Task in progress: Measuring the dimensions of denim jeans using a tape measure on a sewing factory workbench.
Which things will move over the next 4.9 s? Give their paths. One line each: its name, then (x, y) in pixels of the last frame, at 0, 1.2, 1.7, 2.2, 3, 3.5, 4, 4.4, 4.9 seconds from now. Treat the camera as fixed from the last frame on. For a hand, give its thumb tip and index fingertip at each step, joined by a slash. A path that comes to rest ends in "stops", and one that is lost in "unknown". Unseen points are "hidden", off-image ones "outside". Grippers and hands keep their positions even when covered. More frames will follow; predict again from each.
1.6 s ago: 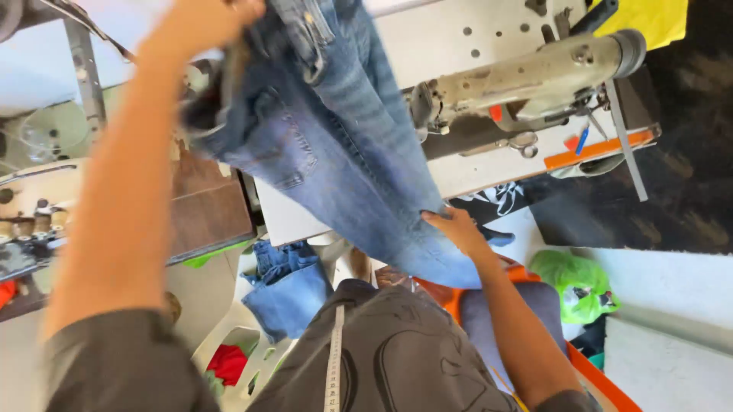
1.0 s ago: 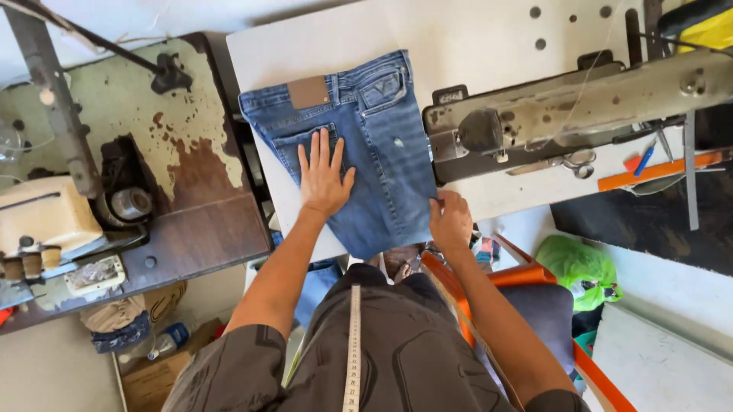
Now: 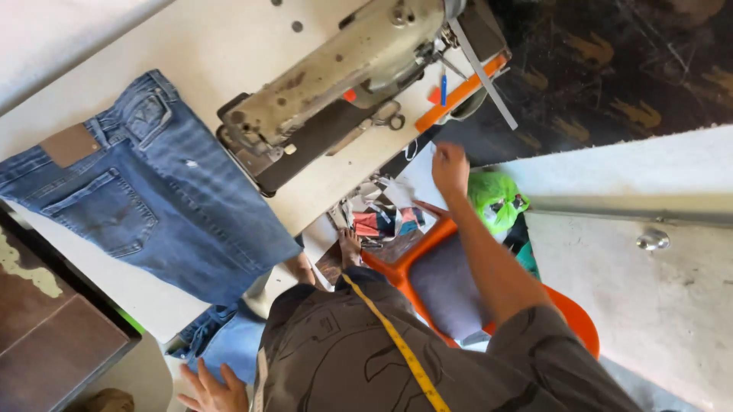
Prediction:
yellow and white tape measure: (399, 341) (399, 341) hidden hidden (318, 251) (311, 253) (295, 247) (279, 229) (309, 235)
right hand: (440, 153)/(435, 153) (496, 334)/(446, 320) unknown

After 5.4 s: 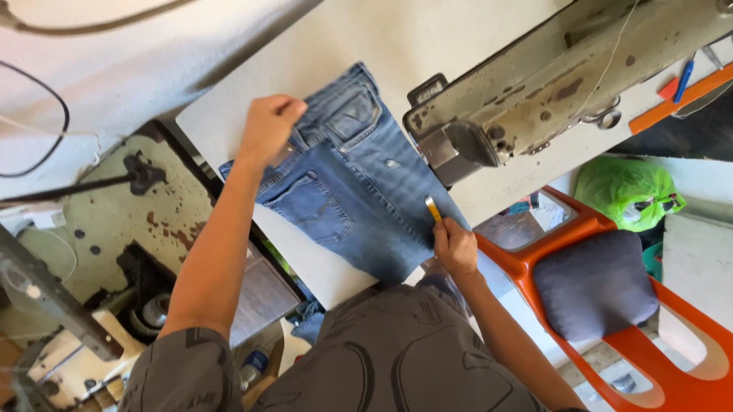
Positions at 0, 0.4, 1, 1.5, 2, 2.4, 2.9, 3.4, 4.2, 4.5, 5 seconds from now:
blue denim jeans: (355, 183) (345, 175) (327, 183) (330, 191) (342, 174) (342, 174) (342, 174) (342, 174) (342, 174) (342, 174) (301, 140)
yellow and white tape measure: (435, 213) (431, 207) (320, 141) (308, 118) (343, 155) (343, 162) (331, 163) (341, 171) (337, 166) (351, 182) (312, 129)
left hand: (301, 107)/(302, 111) (293, 94)/(297, 102) (293, 96)/(296, 94) (299, 100)/(298, 96) (289, 87)/(294, 89) (273, 70)/(273, 80) (250, 59)/(246, 72) (252, 71)/(256, 70) (255, 65)/(254, 73) (352, 146)/(349, 120) (356, 148)/(359, 124)
right hand: (438, 222)/(440, 233) (432, 217)/(428, 230) (329, 158)/(319, 161) (313, 130)/(306, 139) (392, 215)/(386, 227) (413, 244)/(407, 257) (406, 263)/(408, 269) (418, 257)/(414, 270) (415, 252)/(412, 272) (411, 249)/(410, 267) (394, 219)/(390, 239)

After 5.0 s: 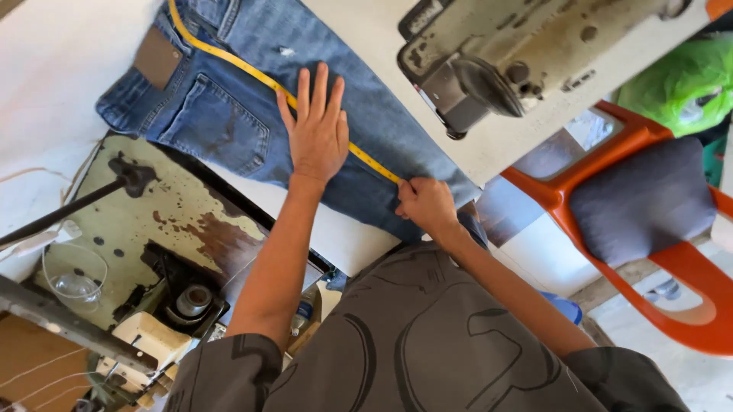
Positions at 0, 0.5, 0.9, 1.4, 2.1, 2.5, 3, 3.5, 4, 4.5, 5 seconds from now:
blue denim jeans: (275, 114) (271, 101) (331, 147) (331, 147) (331, 147) (299, 121) (287, 122) (269, 115) (317, 131) (340, 172) (356, 181)
yellow and white tape measure: (286, 96) (269, 89) (233, 79) (351, 148) (361, 152) (310, 130) (291, 116) (269, 104) (362, 129) (400, 168) (376, 160)
left hand: (342, 110)/(341, 78) (224, 39)/(219, 35) (299, 110)/(298, 109) (303, 105)/(298, 110) (302, 111)/(300, 113) (383, 124)/(382, 120) (257, 63)/(251, 34) (316, 140)/(318, 121) (472, 232)/(479, 214) (417, 178)/(387, 154) (309, 163)/(279, 152)
right hand: (401, 184)/(400, 206) (315, 117)/(314, 141) (309, 122)/(311, 142) (398, 183)/(401, 195) (423, 195)/(427, 216) (418, 190)/(420, 211) (321, 131)/(324, 151) (322, 130)/(329, 146) (510, 244)/(508, 249) (511, 230)/(504, 216) (448, 199)/(448, 182)

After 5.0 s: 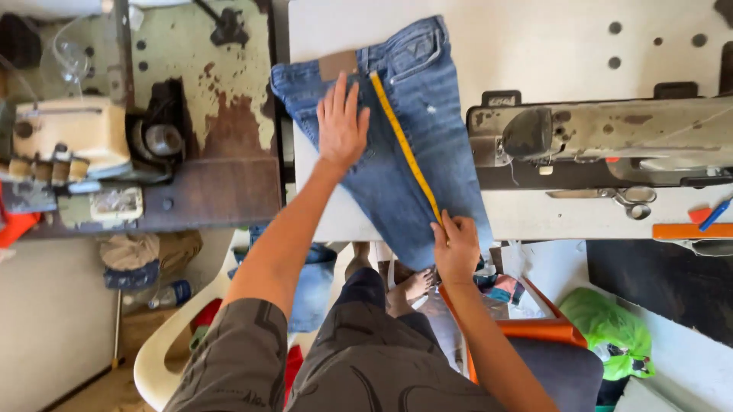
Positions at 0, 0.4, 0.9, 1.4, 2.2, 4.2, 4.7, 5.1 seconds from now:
blue denim jeans: (395, 143) (393, 116) (380, 104) (390, 75) stops
yellow and white tape measure: (410, 154) (402, 156) (418, 171) (407, 153) (399, 122) (382, 109) (377, 107) (373, 107)
left hand: (372, 110)/(362, 84) (390, 61)/(365, 50) (380, 37)/(375, 32) (386, 85)/(387, 90) (382, 36)/(376, 44) unknown
right hand: (435, 224)/(444, 211) (431, 211)/(438, 197) (415, 212)/(426, 206) (418, 210)/(417, 215) (421, 198)/(414, 200) (407, 218)/(400, 230) (400, 220)/(394, 233) (397, 223)/(391, 238)

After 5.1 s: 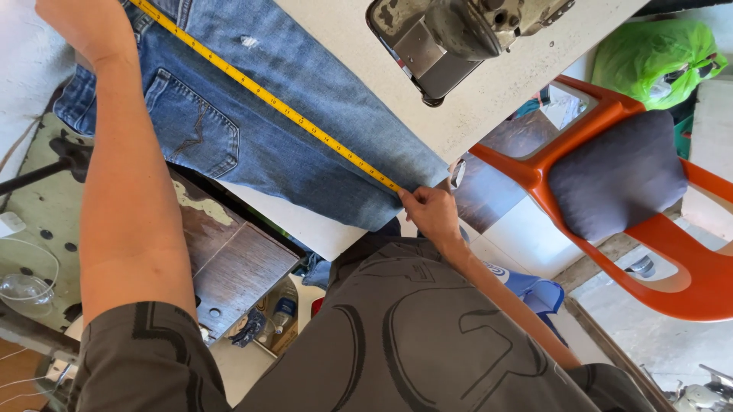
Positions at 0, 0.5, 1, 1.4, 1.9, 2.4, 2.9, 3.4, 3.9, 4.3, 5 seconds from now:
blue denim jeans: (263, 109) (253, 95) (246, 98) (249, 94) (275, 103) (275, 103) (286, 102) (268, 90) (298, 90) stops
yellow and white tape measure: (281, 106) (270, 102) (263, 100) (245, 78) (287, 95) (320, 117) (323, 121) (288, 99) (294, 97) (369, 131) (414, 154)
right hand: (400, 194)/(406, 211) (400, 189)/(405, 213) (312, 115)/(323, 144) (273, 88)/(284, 116) (322, 115)/(332, 131) (398, 161)/(406, 173) (396, 151)/(401, 172) (347, 126)/(351, 149) (345, 127)/(351, 138) (440, 170)/(449, 179) (463, 178)/(481, 193)

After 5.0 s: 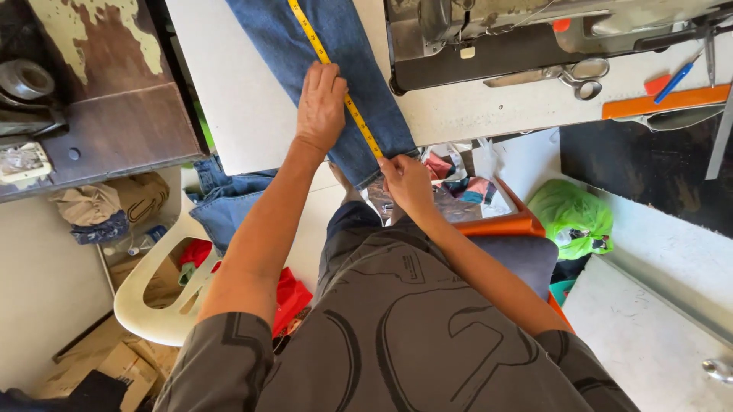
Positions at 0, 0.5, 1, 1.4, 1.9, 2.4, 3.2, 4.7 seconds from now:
blue denim jeans: (315, 51) (315, 51) (315, 51) (315, 51) (315, 51) (315, 51) (315, 51) outside
yellow and white tape measure: (353, 111) (319, 45) (346, 108) (352, 113) (352, 113) (354, 112) (331, 78) (615, 113)
orange tailor's chalk: (561, 25) (561, 25) (469, 82) (396, 126) (362, 136) (405, 117) (470, 89) (470, 89)
left hand: (339, 80)/(340, 90) (366, 131)/(345, 87) (370, 146)/(343, 87) (373, 149)/(343, 84) (373, 148)/(345, 84) (376, 148)/(346, 85) (371, 151)/(365, 110) (383, 185)/(383, 165)
right hand: (379, 161)/(387, 185) (422, 162)/(427, 153) (549, 30)/(553, 39) (408, 121)/(402, 120) (366, 132)/(361, 133) (441, 120)/(435, 120) (388, 180)/(389, 177) (635, 62)/(621, 40)

